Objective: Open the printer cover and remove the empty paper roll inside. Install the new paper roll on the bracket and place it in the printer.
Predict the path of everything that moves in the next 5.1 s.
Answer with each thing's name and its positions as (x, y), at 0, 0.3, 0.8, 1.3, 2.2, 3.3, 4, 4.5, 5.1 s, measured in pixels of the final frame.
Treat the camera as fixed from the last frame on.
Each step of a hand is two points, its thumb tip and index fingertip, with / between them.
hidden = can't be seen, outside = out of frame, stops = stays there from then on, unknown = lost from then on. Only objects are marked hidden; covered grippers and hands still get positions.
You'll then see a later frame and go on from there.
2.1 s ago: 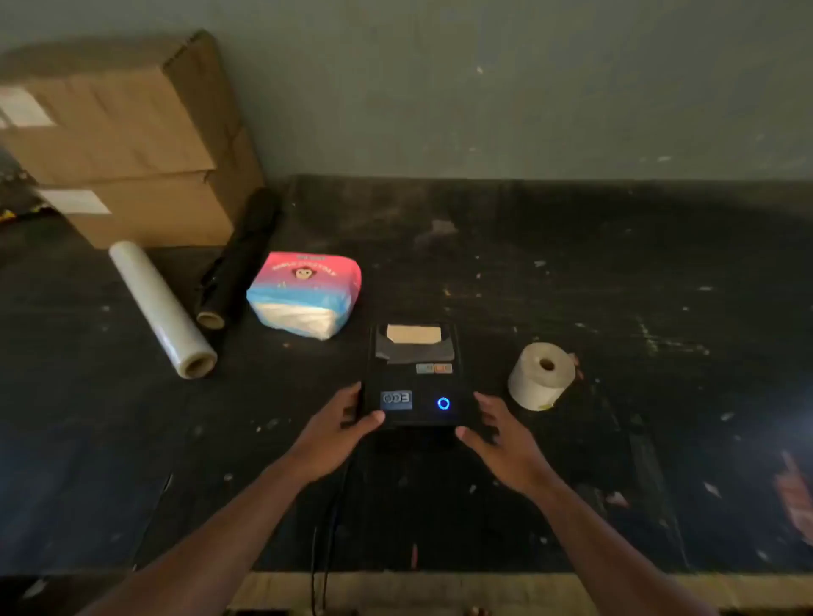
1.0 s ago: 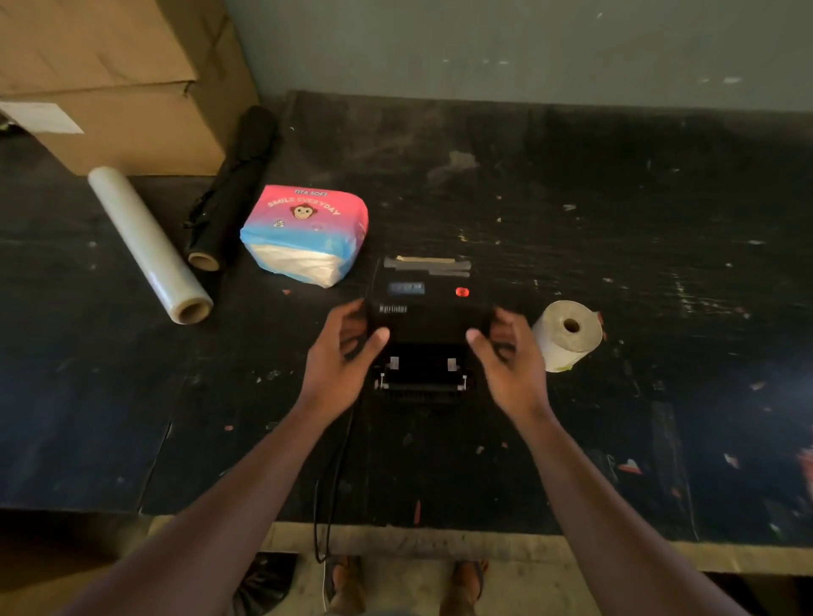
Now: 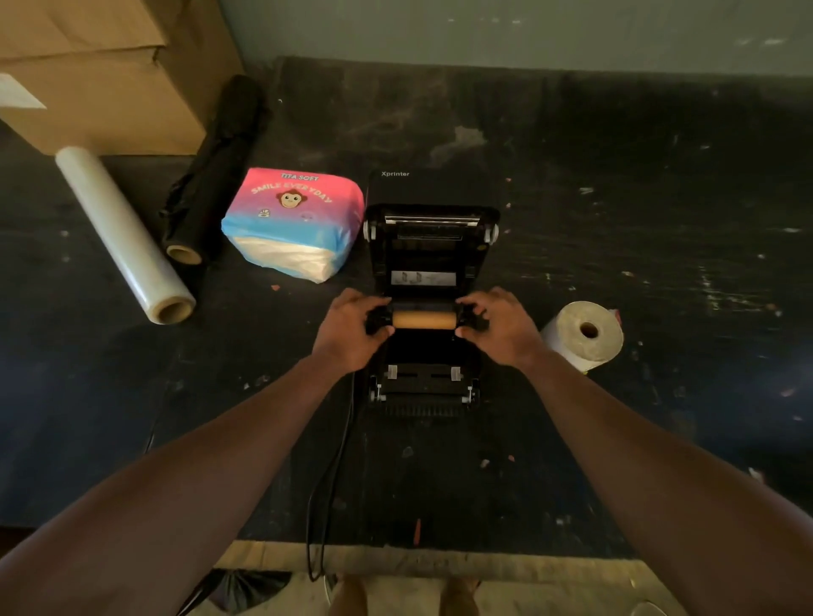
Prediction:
empty brown cardboard core: (424, 320) (424, 303) (475, 410) (568, 461) (660, 480) hidden (641, 428) (622, 416) hidden
white paper roll: (586, 335) (586, 335) (586, 335) (586, 335) (586, 335) (598, 357) (549, 389) (499, 383) (459, 392)
black roll spindle: (424, 320) (424, 303) (475, 410) (562, 458) (566, 424) (559, 423) stops
black spindle end guide: (461, 319) (464, 307) (526, 417) (574, 463) (579, 480) stops
left hand: (390, 333)/(386, 301) (386, 304)/(384, 285) (434, 401)/(426, 386) (516, 432)/(508, 417) (541, 395)/(528, 380) (603, 346)/(570, 339) (546, 384)/(515, 375) (483, 388)/(464, 362) (444, 402)/(424, 373)
right hand: (460, 335)/(459, 305) (459, 314)/(458, 297) (538, 415)/(531, 401) (587, 472)/(592, 446) (667, 500)/(670, 489) (644, 387)/(662, 357) (637, 429)/(639, 433) (603, 430)/(622, 394) (554, 385)/(542, 377)

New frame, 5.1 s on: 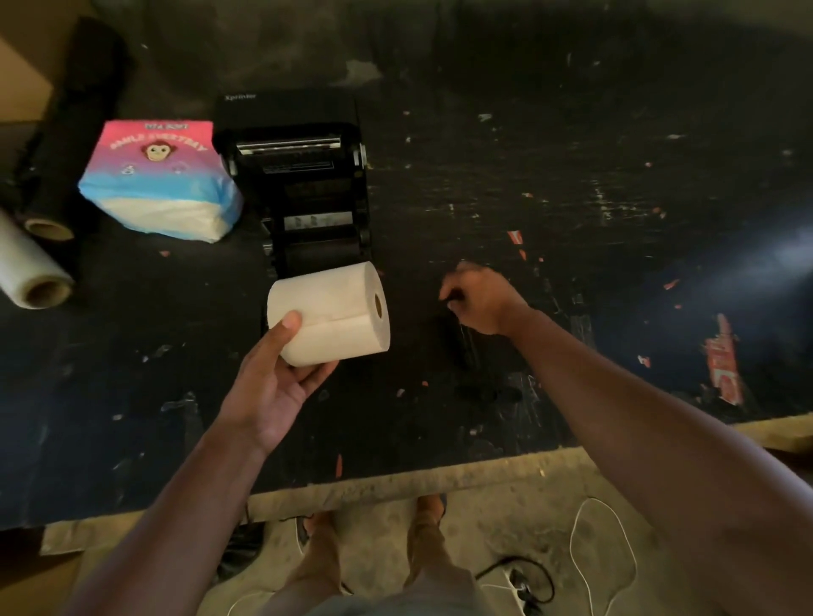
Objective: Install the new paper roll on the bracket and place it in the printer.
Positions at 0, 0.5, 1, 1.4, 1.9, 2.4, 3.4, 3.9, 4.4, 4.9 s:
white paper roll: (329, 314) (344, 314) (417, 324) (482, 355) (603, 329) (599, 360) (479, 351) (381, 352) (278, 310) (310, 246)
black roll spindle: (462, 333) (450, 305) (473, 331) (436, 335) (556, 302) (550, 333) (427, 338) hidden hidden hidden
black spindle end guide: (489, 394) hidden hidden hidden (480, 364) (465, 370) (412, 321) (340, 343) (252, 326) hidden
left hand: (302, 322)/(301, 304) (317, 326)/(313, 305) (396, 330)/(376, 309) (474, 356)/(436, 324) (497, 367)/(508, 350) (479, 383)/(489, 351) (410, 353)/(412, 310) (317, 368)/(319, 324) (246, 341)/(235, 309) (285, 267)/(259, 233)
right hand: (453, 303)/(443, 298) (498, 301)/(506, 289) (477, 333)/(477, 317) (526, 353)/(505, 356) (649, 336)/(628, 335) (641, 367)/(625, 364) (517, 352)/(511, 344) (401, 347)/(420, 337) (290, 308)/(328, 275) (327, 251)/(342, 232)

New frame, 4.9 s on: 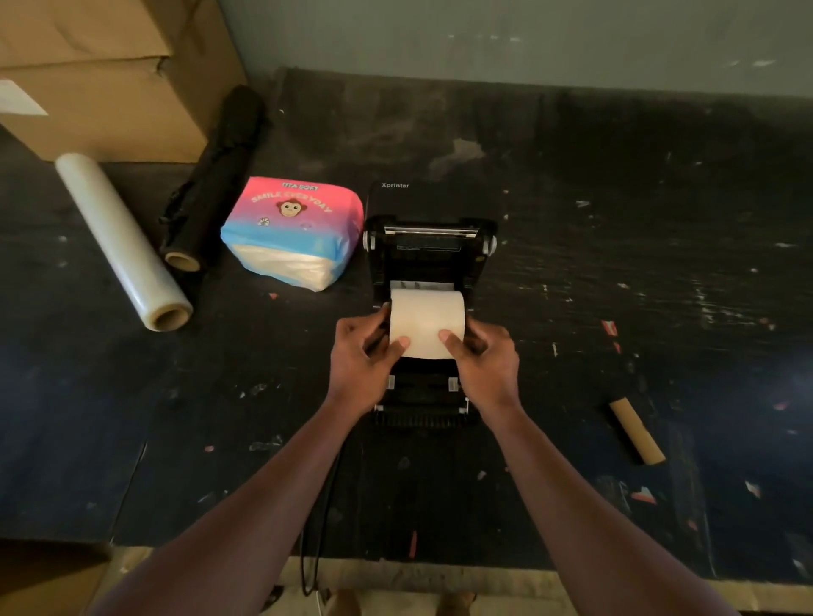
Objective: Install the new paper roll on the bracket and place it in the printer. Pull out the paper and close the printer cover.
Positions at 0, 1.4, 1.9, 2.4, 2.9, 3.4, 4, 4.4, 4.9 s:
white paper roll: (427, 324) (424, 341) (424, 347) (423, 346) (424, 348) (423, 354) (422, 357) (423, 360) (421, 396)
left hand: (403, 341)/(383, 305) (397, 359)/(392, 355) (399, 366)/(393, 364) (397, 374)/(380, 361) (409, 410)/(411, 383) (407, 410)/(415, 393) (403, 419)/(409, 404) (399, 437)/(409, 423) (363, 225)/(357, 211)
right hand: (446, 334)/(459, 315) (449, 361)/(452, 356) (449, 370)/(452, 367) (428, 401)/(428, 377) (422, 412)/(422, 392) (432, 417)/(420, 399) (433, 426)/(430, 415) (435, 444)/(428, 434) (509, 199)/(508, 204)

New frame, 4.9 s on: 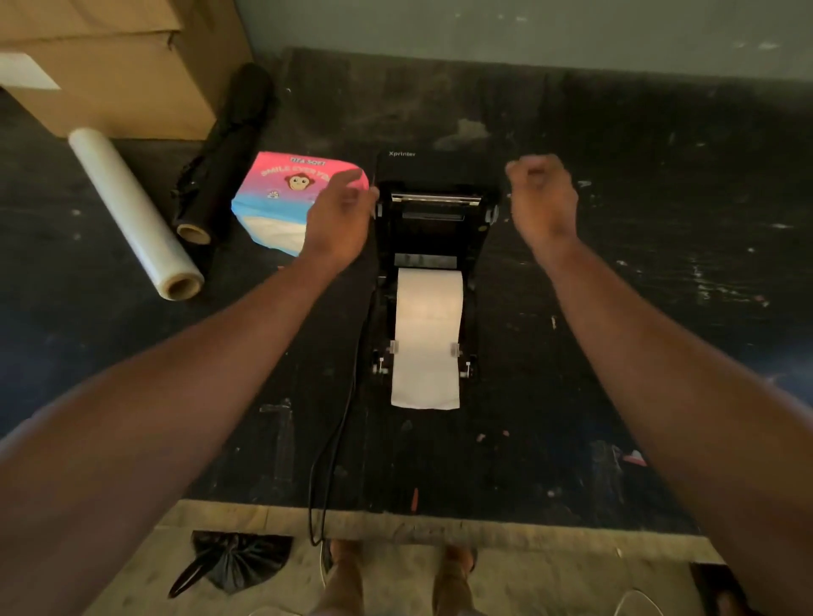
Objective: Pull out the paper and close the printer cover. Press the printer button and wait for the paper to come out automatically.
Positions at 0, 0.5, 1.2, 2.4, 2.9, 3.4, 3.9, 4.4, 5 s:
black printer cover: (436, 203) (433, 264) (429, 317) stops
left hand: (372, 191)/(365, 180) (375, 247)/(373, 237) (374, 372)/(363, 335) stops
right hand: (511, 167)/(510, 174) (498, 256)/(495, 252) (479, 377)/(494, 345) stops

